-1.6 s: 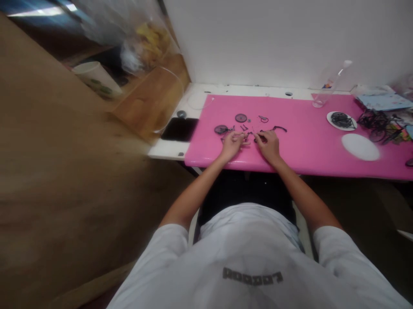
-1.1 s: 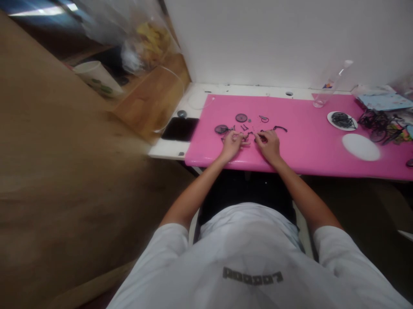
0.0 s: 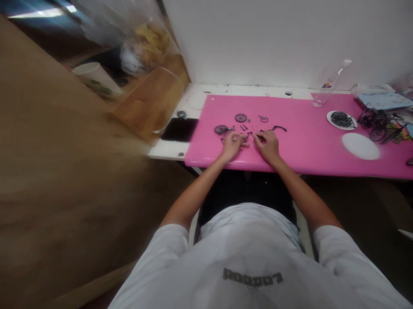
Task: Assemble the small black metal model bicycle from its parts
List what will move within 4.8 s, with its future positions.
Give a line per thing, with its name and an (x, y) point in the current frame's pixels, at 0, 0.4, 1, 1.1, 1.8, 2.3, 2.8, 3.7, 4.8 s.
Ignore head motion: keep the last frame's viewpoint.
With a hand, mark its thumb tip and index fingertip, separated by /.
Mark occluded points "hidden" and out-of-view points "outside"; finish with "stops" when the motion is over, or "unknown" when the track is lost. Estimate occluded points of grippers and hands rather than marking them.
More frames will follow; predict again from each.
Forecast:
black model bicycle frame with wheel: (226, 132) (226, 132) (226, 132) (226, 132) (226, 132) (226, 132) (226, 132) (230, 133) (244, 129)
left hand: (244, 132)/(241, 136) (246, 135)/(243, 138) (249, 138)/(245, 140) (248, 138)/(245, 140) (248, 139)/(245, 140) (249, 139)/(247, 141) (247, 137)/(246, 138) (234, 141)/(231, 135) (245, 140)/(243, 137)
right hand: (254, 135)/(254, 137) (254, 135)/(254, 139) (258, 132)/(259, 140) (257, 134)/(259, 138) (257, 134)/(259, 136) (260, 131)/(259, 141) (252, 137)/(251, 137) (252, 141)/(250, 141) (249, 143)/(248, 143)

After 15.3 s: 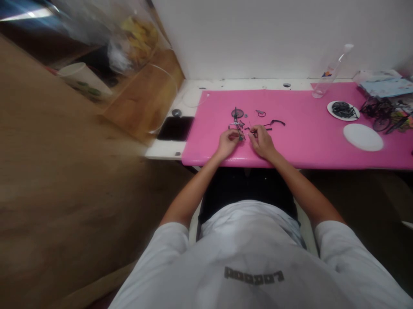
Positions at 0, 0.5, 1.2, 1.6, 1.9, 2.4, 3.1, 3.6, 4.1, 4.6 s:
left hand: (241, 138)/(241, 135) (242, 136)/(243, 134) (240, 135)/(243, 132) (240, 138)/(246, 131) (241, 137)/(245, 130) stops
right hand: (249, 134)/(248, 132) (249, 132)/(250, 136) (247, 135)/(245, 135) (247, 136)/(249, 141) (247, 135)/(248, 135) (247, 135)/(249, 138) (247, 136)/(245, 136) (245, 129)/(245, 140) (244, 134)/(243, 134) (244, 128)/(241, 140)

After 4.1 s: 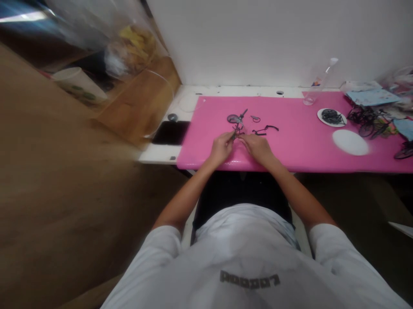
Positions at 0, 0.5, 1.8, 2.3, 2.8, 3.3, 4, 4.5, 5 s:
black model bicycle frame with wheel: (238, 126) (238, 126) (238, 126) (231, 126) (235, 128) (234, 129) (230, 127) (230, 128) (234, 129)
left hand: (232, 139)/(238, 132) (231, 140)/(237, 133) (233, 134)/(235, 131) (227, 129)/(227, 133) (231, 135)/(231, 135) (237, 135)/(236, 134) (234, 133)/(229, 133) (234, 132)/(229, 134) (239, 140)/(231, 139)
right hand: (239, 139)/(238, 139) (239, 133)/(236, 144) (242, 130)/(238, 142) (246, 133)/(241, 138) (243, 135)/(239, 139) (242, 136)/(238, 137) (239, 139)/(235, 140) (243, 135)/(241, 136) (241, 137)/(239, 137)

